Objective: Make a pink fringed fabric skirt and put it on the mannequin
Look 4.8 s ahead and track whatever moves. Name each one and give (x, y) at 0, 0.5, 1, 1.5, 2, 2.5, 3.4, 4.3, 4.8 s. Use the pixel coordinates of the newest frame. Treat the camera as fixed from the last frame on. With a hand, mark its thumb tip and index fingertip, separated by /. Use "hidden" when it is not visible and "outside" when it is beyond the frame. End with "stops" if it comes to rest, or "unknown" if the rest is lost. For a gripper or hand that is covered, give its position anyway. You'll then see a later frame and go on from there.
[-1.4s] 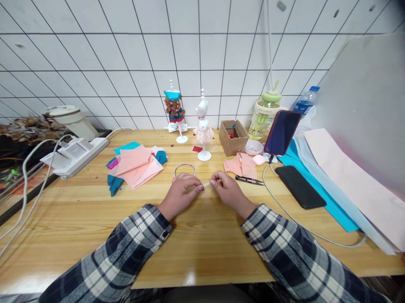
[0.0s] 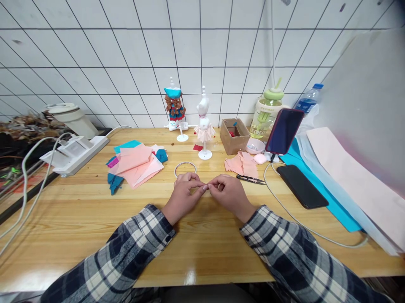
short white tape piece: (207, 186) (205, 185) (203, 188) (210, 184) (230, 151) (235, 134) hidden hidden hidden
right hand: (210, 186)/(209, 188) (209, 185)/(206, 186) (207, 189)/(204, 188) (214, 183)/(213, 185) (236, 149)/(235, 150) (240, 132)/(239, 133) (242, 153)/(242, 139) (237, 136)/(237, 126) (206, 189)/(202, 186)

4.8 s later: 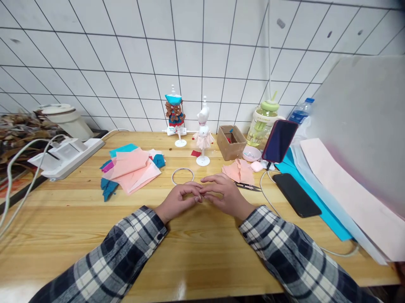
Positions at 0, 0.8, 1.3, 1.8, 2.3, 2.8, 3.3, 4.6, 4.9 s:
thin white tape roll: (183, 176) (183, 176) (183, 176) (183, 176) (183, 176) (185, 176) (207, 185) (199, 186) (200, 186)
left hand: (202, 198)/(201, 202) (205, 198)/(205, 181) (215, 213)/(213, 209) (219, 215)/(213, 209) (218, 216)/(217, 205) (185, 186)/(187, 180) (208, 194)/(210, 200) (207, 199)/(209, 203) (204, 195)/(206, 200)
right hand: (205, 196)/(200, 194) (222, 186)/(219, 189) (224, 188)/(221, 190) (230, 187)/(228, 189) (231, 188)/(225, 190) (236, 181)/(230, 179) (209, 190)/(207, 181) (213, 191)/(210, 184) (217, 186)/(216, 188)

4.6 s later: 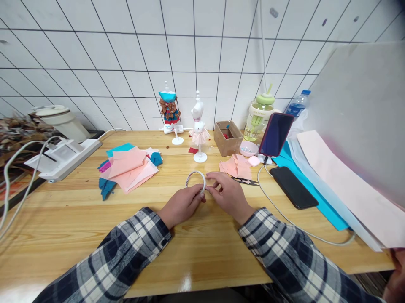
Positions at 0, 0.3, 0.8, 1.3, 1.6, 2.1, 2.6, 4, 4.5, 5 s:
thin white tape roll: (196, 183) (196, 182) (195, 187) (174, 168) (187, 176) stops
left hand: (204, 195)/(206, 198) (200, 190)/(203, 195) (195, 191)/(194, 199) (175, 172)/(180, 179) (189, 182)/(192, 178) (201, 193)/(200, 198) (198, 190)/(206, 187) (198, 192)/(202, 195) (198, 192)/(203, 194) (200, 196)/(203, 199)
right hand: (209, 186)/(207, 179) (214, 182)/(212, 184) (213, 184)/(212, 187) (218, 180)/(217, 184) (208, 187)/(210, 190) (209, 188)/(210, 190) (207, 188)/(204, 187) (204, 195)/(200, 195) (203, 195)/(200, 193) (205, 196)/(204, 197)

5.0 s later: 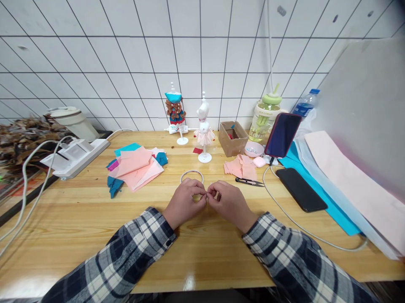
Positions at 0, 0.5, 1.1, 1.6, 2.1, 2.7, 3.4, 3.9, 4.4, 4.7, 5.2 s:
short white tape piece: (208, 194) (213, 189) (236, 132) hidden hidden hidden hidden hidden hidden hidden hidden
left hand: (205, 196)/(208, 199) (205, 196)/(209, 201) (204, 200)/(208, 205) (203, 200)/(208, 206) (198, 190)/(199, 196) (196, 194)/(197, 200) (198, 192)/(201, 196) (201, 198)/(203, 199) (207, 188)/(207, 182) (216, 186)/(212, 185) (216, 188)/(212, 188)
right hand: (210, 196)/(209, 196) (220, 186)/(219, 187) (242, 133)/(242, 135) (242, 141)/(238, 136) (209, 193)/(201, 181) (207, 192)/(202, 193) (216, 187)/(213, 189) (209, 199)/(203, 192) (225, 173)/(223, 172) (222, 172)/(216, 169) (220, 175)/(219, 176)

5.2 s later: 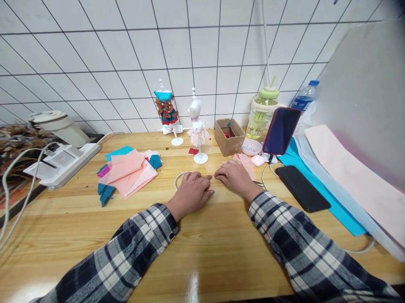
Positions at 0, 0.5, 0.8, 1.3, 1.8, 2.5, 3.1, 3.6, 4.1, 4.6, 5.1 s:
thin white tape roll: (184, 179) (176, 178) (172, 177) (167, 171) stops
pink fringed fabric strip: (245, 163) hidden hidden hidden (241, 168) (177, 204) (180, 198) (180, 197) (178, 197) (183, 197) (181, 204)
pink fringed fabric strip: hidden hidden hidden hidden (231, 167) (217, 183) (206, 185) (210, 181) (239, 169) stops
left hand: (212, 192)/(209, 191) (201, 192)/(198, 186) (172, 184)/(172, 186) (183, 183)/(184, 181) (181, 183)/(183, 182) (188, 186)/(191, 183) (192, 200)/(194, 187) (191, 201)/(190, 182) (185, 199)/(178, 191) (188, 192)/(193, 192) (185, 184)/(183, 183)
right hand: (217, 176)/(216, 178) (242, 164)/(235, 160) (234, 168)/(234, 164) (226, 166)/(229, 168) (248, 169)/(249, 166) (189, 203)/(191, 199) (216, 181)/(216, 181) (227, 173)/(229, 174) (256, 165)/(256, 163) (206, 190)/(203, 183) (198, 201)/(196, 193)

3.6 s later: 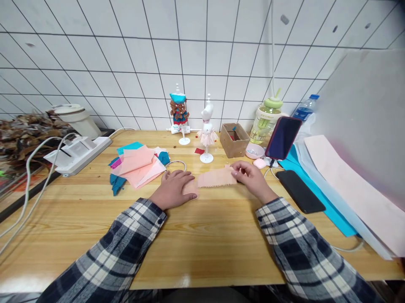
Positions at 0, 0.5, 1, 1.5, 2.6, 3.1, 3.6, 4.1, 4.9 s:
pink fringed fabric strip: (191, 188) (188, 188) (194, 187) (193, 193) (205, 181) stops
pink fringed fabric strip: (216, 178) (242, 170) stops
left hand: (197, 196)/(196, 179) (191, 193)/(185, 186) (195, 187)/(199, 187) (191, 180)/(189, 179) (193, 168)/(198, 161) (207, 206)/(205, 204) (205, 202)/(204, 205) (205, 201)/(205, 203) (205, 201)/(208, 202)
right hand: (232, 171)/(234, 172) (258, 166)/(258, 165) (212, 186)/(209, 179) (204, 195)/(202, 188) (210, 199)/(206, 196) (212, 203)/(210, 202) (212, 201)/(210, 202) stops

